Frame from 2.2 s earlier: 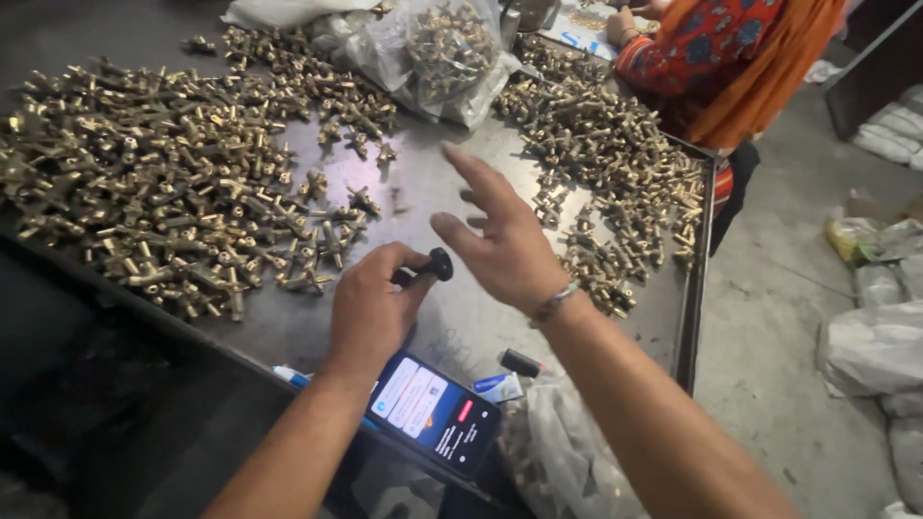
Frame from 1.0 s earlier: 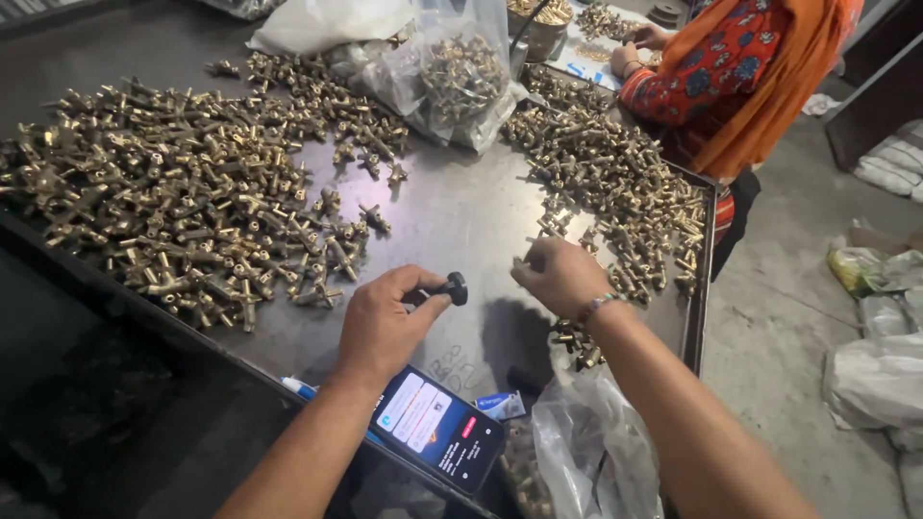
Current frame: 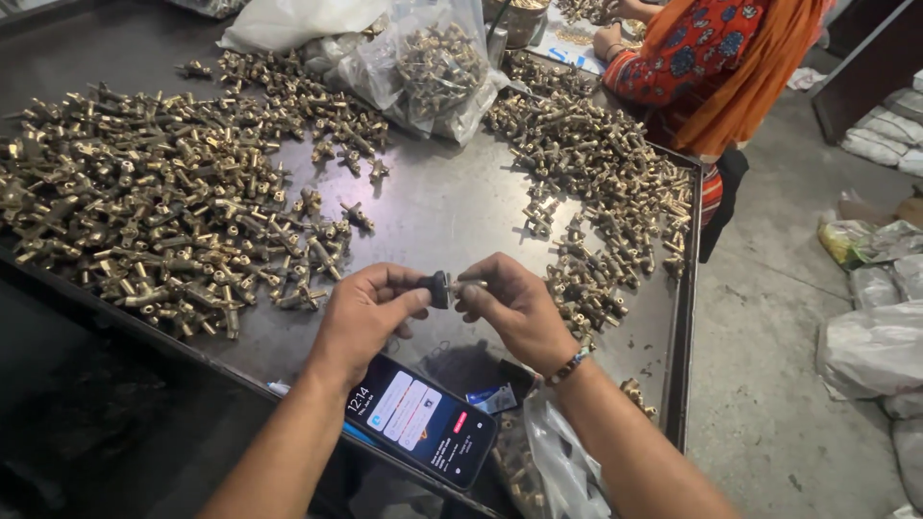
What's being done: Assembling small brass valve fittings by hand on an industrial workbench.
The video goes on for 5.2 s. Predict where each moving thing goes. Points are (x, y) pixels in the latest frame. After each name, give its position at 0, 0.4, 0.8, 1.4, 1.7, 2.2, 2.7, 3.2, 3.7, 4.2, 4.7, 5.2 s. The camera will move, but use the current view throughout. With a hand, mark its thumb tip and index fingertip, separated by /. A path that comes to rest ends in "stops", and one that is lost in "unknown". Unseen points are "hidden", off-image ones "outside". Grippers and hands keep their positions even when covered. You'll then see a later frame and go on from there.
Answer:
black knob tool: (436, 290) (435, 274) (413, 268) (446, 298) (445, 299) (448, 299) (438, 274) (445, 284) (438, 286) (432, 278) (438, 297) (445, 288)
brass valve fitting: (461, 290) (478, 273) hidden hidden hidden hidden hidden hidden hidden hidden hidden hidden
brass valve fitting: hidden hidden hidden hidden hidden (509, 269) (476, 273) (471, 284) (463, 286) (480, 216) (359, 258) (359, 258)
brass valve fitting: hidden hidden hidden hidden hidden hidden hidden hidden hidden hidden (504, 292) (501, 267)
left hand: (424, 297)/(427, 282) (429, 286)/(420, 271) (406, 278)/(397, 265) (435, 309)/(430, 298) (437, 309)/(430, 295) (439, 309)/(433, 295) (429, 286)/(424, 274) (437, 296)/(429, 279) (430, 297)/(431, 280) (424, 290)/(416, 276) (431, 305)/(424, 291) (434, 301)/(428, 283)
right hand: (467, 296)/(464, 284) (485, 269)/(480, 276) (450, 250)/(463, 188) (533, 297)/(538, 273) (523, 285)/(522, 271) (516, 265)/(513, 257) (489, 277)/(481, 267) (480, 280)/(470, 293) (465, 292)/(458, 285) (515, 226)/(494, 227) (507, 304)/(525, 287) (500, 279)/(507, 268)

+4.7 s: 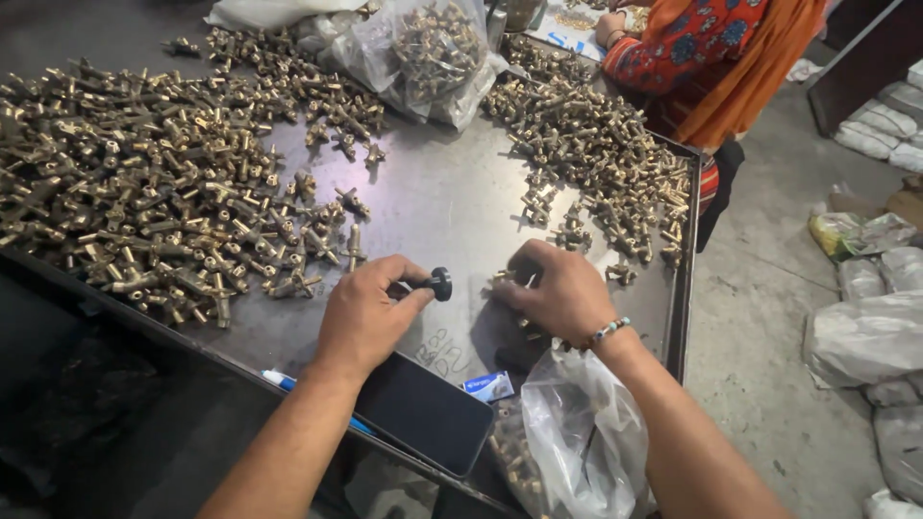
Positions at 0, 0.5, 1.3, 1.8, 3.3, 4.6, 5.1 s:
black knob tool: (437, 284) (445, 276) (441, 284) (447, 270) (456, 283) (431, 276) (441, 274)
brass valve fitting: (503, 280) (501, 255) (479, 290) (486, 256) hidden hidden hidden
left hand: (429, 293)/(422, 278) (433, 289)/(427, 270) (429, 285)/(432, 277) (439, 282)/(433, 267) (445, 293)/(441, 273) (424, 287)/(415, 271) (432, 288)/(426, 272)
right hand: (506, 292)/(525, 275) (500, 267)/(507, 255) (465, 295)/(460, 279) (493, 253)/(485, 257) (489, 279)/(477, 296) (505, 246)/(510, 214) (504, 250)/(506, 247)

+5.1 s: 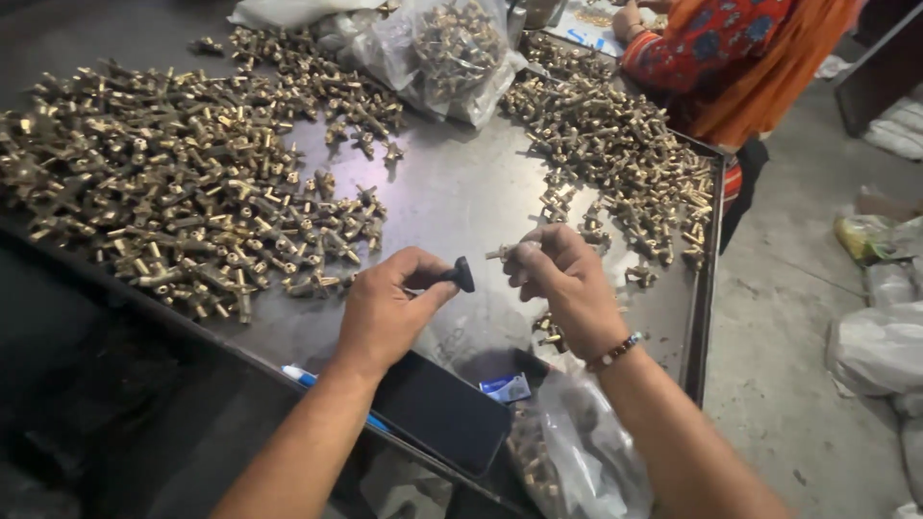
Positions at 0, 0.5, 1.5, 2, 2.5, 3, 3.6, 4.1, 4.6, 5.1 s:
black knob tool: (460, 274) (470, 280) (484, 275) (456, 278) (460, 289) (460, 286) (468, 273) (477, 282) (467, 286) (479, 279)
brass valve fitting: (508, 255) (498, 284) (520, 270) hidden hidden hidden hidden hidden hidden hidden
brass valve fitting: hidden hidden hidden hidden (525, 307) (506, 297) (506, 278) (503, 277) (495, 287) (505, 273)
left hand: (451, 288)/(445, 272) (460, 291)/(455, 274) (474, 288)/(468, 271) (445, 290)/(438, 271) (450, 298)/(445, 281) (451, 295)/(445, 279) (457, 286)/(453, 268) (465, 296)/(463, 275) (454, 291)/(456, 276) (466, 292)/(460, 276)
right hand: (524, 251)/(526, 248) (513, 275)/(507, 270) (529, 265)/(522, 267) (567, 269)/(564, 243) (543, 292)/(547, 286) (523, 325)/(498, 314) (517, 289)/(510, 275) (515, 278)/(507, 290) (493, 298)/(487, 284) (517, 271)/(513, 299)

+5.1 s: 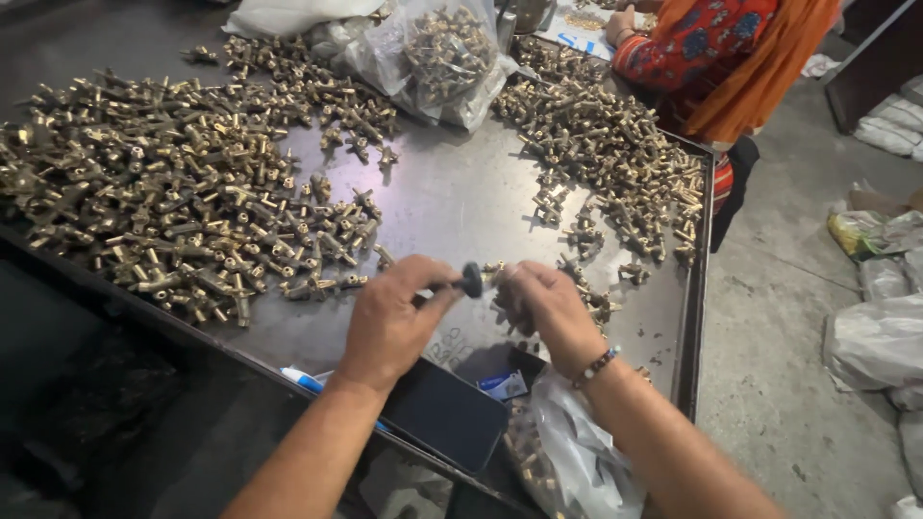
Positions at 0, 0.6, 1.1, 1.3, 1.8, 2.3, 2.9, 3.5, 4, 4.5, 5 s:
black knob tool: (470, 280) (451, 287) (450, 266) (450, 267) (455, 278) (460, 282) (437, 266) (453, 276) (463, 282) (458, 286) (471, 286)
brass valve fitting: hidden (496, 269) (484, 266) (478, 268) (482, 278) (484, 288) (408, 193) (389, 227) stops
brass valve fitting: hidden hidden hidden hidden hidden hidden (507, 308) (506, 272) (489, 282) (486, 285) (496, 292)
left hand: (458, 293)/(451, 276) (444, 295)/(437, 281) (442, 280)/(434, 266) (442, 281)/(435, 266) (443, 286)/(442, 267) (451, 293)/(446, 275) (432, 280)/(417, 267) (447, 289)/(437, 274) (453, 293)/(448, 273) (447, 296)/(444, 277) (461, 301)/(458, 283)
right hand: (508, 271)/(505, 300) (495, 281)/(499, 265) (497, 255)/(493, 253) (495, 262)/(487, 259) (490, 283)/(484, 272) (491, 272)/(484, 275) (476, 224)/(474, 181) (510, 267)/(510, 270) (501, 278)/(496, 275) (493, 288)/(493, 277) (509, 278)/(504, 280)

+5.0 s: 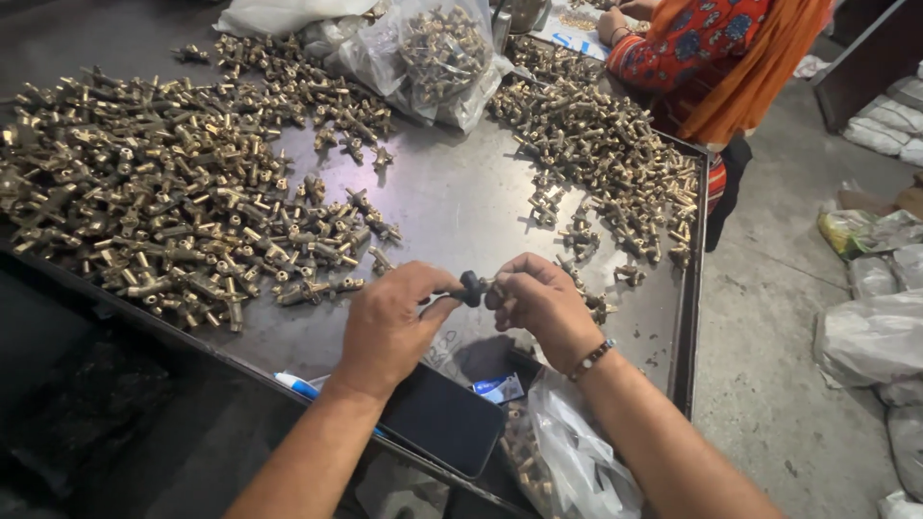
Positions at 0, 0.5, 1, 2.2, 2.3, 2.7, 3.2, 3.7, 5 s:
black knob tool: (469, 288) (441, 280) (447, 291) (465, 299) (465, 299) (462, 299) (476, 308) (468, 305) (457, 290)
brass valve fitting: hidden (557, 337) (548, 330) (494, 304) (492, 306) (489, 302) (500, 312) (490, 309) hidden
left hand: (458, 303)/(456, 285) (435, 291)/(427, 276) (439, 302)/(432, 285) (454, 311)/(455, 292) (455, 311)/(455, 291) (451, 303)/(452, 290) (463, 319)/(462, 301) (459, 314)/(462, 289) (451, 302)/(441, 287)
right hand: (506, 280)/(501, 281) (479, 234)/(475, 178) (561, 337)/(563, 323) (504, 294)/(494, 298) (501, 300)/(492, 302) (497, 306)/(488, 300) (498, 295)/(493, 319) (493, 302)/(488, 314) (552, 255)/(549, 230)

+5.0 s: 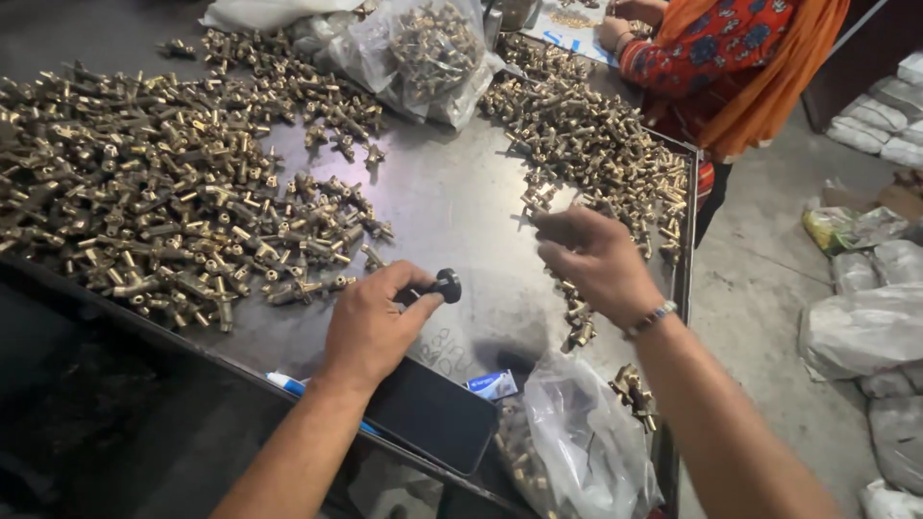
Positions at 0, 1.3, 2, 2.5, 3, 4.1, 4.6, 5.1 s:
black knob tool: (444, 285) (454, 285) (454, 286) (457, 290) (465, 298) (464, 287) (440, 280) (450, 300)
brass valve fitting: hidden (511, 275) (488, 277) (481, 288) (485, 301) (498, 280) hidden hidden
left hand: (438, 298)/(428, 282) (446, 301)/(437, 282) (447, 300)/(435, 283) (448, 304)/(443, 285) (455, 310)/(448, 291) (453, 299)/(447, 283) (431, 289)/(423, 276) (439, 308)/(432, 295)
right hand: (539, 249)/(536, 223) (505, 270)/(506, 260) (514, 261)/(497, 290) (498, 271)/(486, 295) (488, 279)/(482, 298) (509, 270)/(509, 294) (519, 279)/(526, 248) (551, 302)/(565, 288)

